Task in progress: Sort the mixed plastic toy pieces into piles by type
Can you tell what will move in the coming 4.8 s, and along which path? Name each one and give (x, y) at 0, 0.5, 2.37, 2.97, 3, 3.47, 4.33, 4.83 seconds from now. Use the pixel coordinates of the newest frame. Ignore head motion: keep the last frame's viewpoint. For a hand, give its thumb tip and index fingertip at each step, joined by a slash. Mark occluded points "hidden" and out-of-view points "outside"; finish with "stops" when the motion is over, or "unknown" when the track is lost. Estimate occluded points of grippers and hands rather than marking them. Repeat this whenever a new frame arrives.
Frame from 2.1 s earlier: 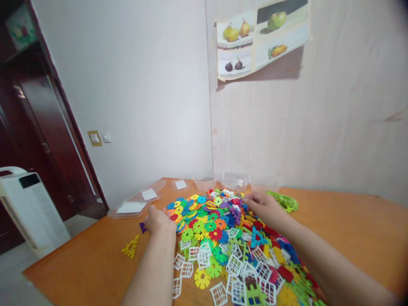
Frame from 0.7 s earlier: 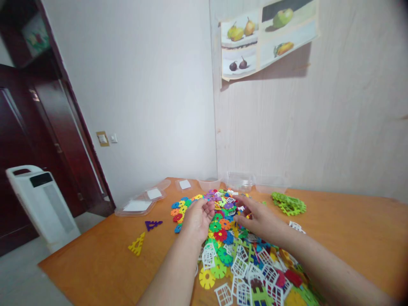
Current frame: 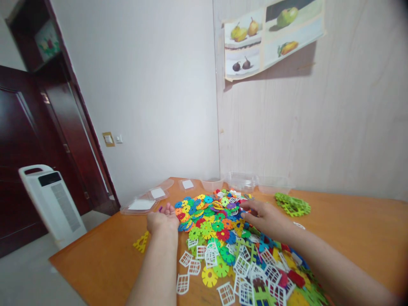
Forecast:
light purple triangle piece: (161, 210) (142, 224) stops
left hand: (159, 207)/(158, 207) (193, 194)/(194, 197) (165, 208)/(164, 205) (169, 202)/(171, 202) (170, 201)/(172, 202) (191, 199)/(188, 202) (228, 208)/(227, 208) (200, 194)/(201, 198)
right hand: (244, 214)/(239, 209) (250, 228)/(238, 222) (244, 208)/(241, 211) (246, 208)/(243, 211) (246, 207)/(242, 211) (236, 265)/(222, 231) (265, 200)/(261, 201) (262, 202)/(259, 197)

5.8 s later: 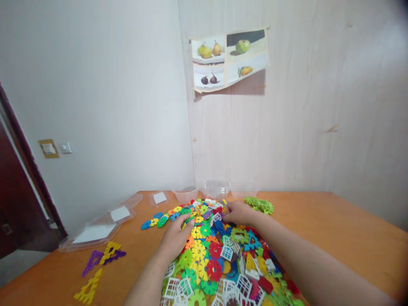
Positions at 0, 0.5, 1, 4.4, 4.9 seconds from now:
purple triangle piece: hidden (224, 222) (224, 225) (126, 285) (126, 285)
left hand: (194, 220)/(192, 215) (214, 230)/(215, 222) (217, 228)/(217, 225) unknown
right hand: (225, 220)/(229, 218) (231, 218)/(230, 217) (229, 219)/(228, 215) (268, 222)/(263, 220) (269, 221)/(264, 219)

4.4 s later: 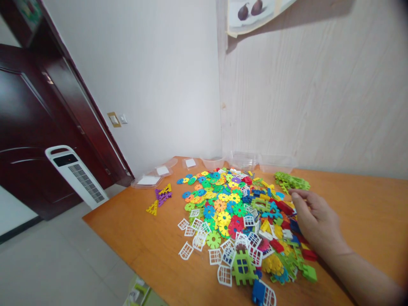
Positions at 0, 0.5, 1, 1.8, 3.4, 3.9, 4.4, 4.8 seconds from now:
right hand: (295, 197)/(289, 194) (295, 196)/(290, 194) (303, 195)/(294, 193) (310, 195)/(301, 199) (300, 194)/(295, 199) (298, 192)/(292, 200) (274, 198)/(273, 196) (274, 203)/(267, 192)

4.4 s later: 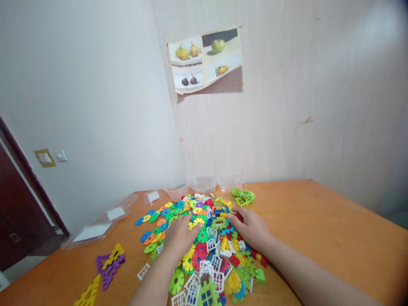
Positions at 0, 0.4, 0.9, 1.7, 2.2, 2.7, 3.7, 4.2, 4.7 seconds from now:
light blue triangle piece: (228, 229) (228, 229) (228, 229) (228, 229) (228, 229) (216, 227) (120, 236) (131, 232) (129, 239)
lime green frame piece: hidden (215, 227) (218, 223) (242, 193) (241, 195) hidden hidden hidden hidden
left hand: (199, 224)/(193, 219) (198, 221)/(199, 221) (198, 221)/(198, 226) (198, 222)/(198, 225) (215, 232)/(219, 229) (214, 231)/(215, 235) (126, 238)/(124, 231) (119, 235)/(124, 229) (117, 225)/(122, 223)
right hand: (231, 216)/(231, 213) (230, 220)/(225, 211) (217, 228)/(215, 218) (245, 189)/(248, 183) (240, 223)/(232, 219) (225, 227)/(221, 225) (231, 210)/(231, 212) (232, 208)/(233, 213) (231, 217)/(229, 216)

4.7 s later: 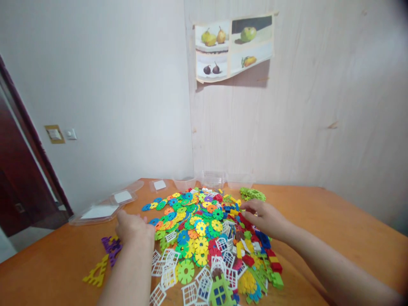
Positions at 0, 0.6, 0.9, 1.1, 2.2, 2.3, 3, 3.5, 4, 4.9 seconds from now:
light blue triangle piece: (138, 223) (135, 232) stops
lime green frame piece: hidden hidden hidden hidden hidden hidden (254, 254) (245, 245) (233, 214) (256, 185)
left hand: (127, 208)/(131, 206) (186, 200)/(186, 202) (203, 210)/(200, 213) (209, 224)/(201, 214) (208, 215)/(209, 210) (208, 215)/(209, 209) (215, 211)/(214, 218) (219, 215)/(215, 223) (223, 219)/(224, 222) (226, 231)/(226, 229)
right hand: (243, 214)/(240, 213) (251, 215)/(243, 211) (251, 213)/(244, 212) (257, 209)/(253, 211) (250, 293)/(218, 241) (241, 266)/(222, 237) (244, 229)/(246, 228) (252, 265)/(249, 244) (236, 214)/(248, 223) (261, 184)/(258, 186)

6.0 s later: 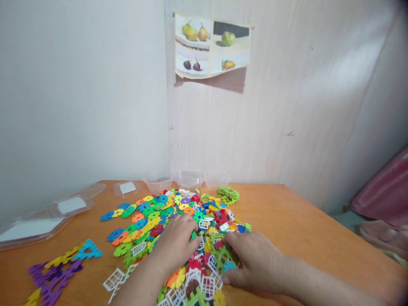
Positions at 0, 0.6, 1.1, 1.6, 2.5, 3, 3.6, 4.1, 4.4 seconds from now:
lime green frame piece: (223, 258) (219, 250) (237, 192) (239, 198) stops
lime green frame piece: hidden (209, 239) (211, 239) (205, 227) (245, 189) (245, 200) (246, 204) stops
left hand: (199, 238)/(198, 236) (204, 250)/(219, 232) (210, 250)/(216, 233) (203, 229)/(209, 226) (210, 241)/(213, 228) (190, 231)/(192, 223) (173, 216)/(174, 217) (184, 221)/(181, 215) (179, 220)/(184, 222)
right hand: (225, 279)/(228, 252) (228, 250)/(227, 247) (243, 193)/(245, 193) (248, 200)/(246, 199) (248, 190)/(246, 192) (251, 203)/(247, 198) (223, 213)/(228, 220) (211, 229)/(203, 216) (216, 230)/(207, 219)

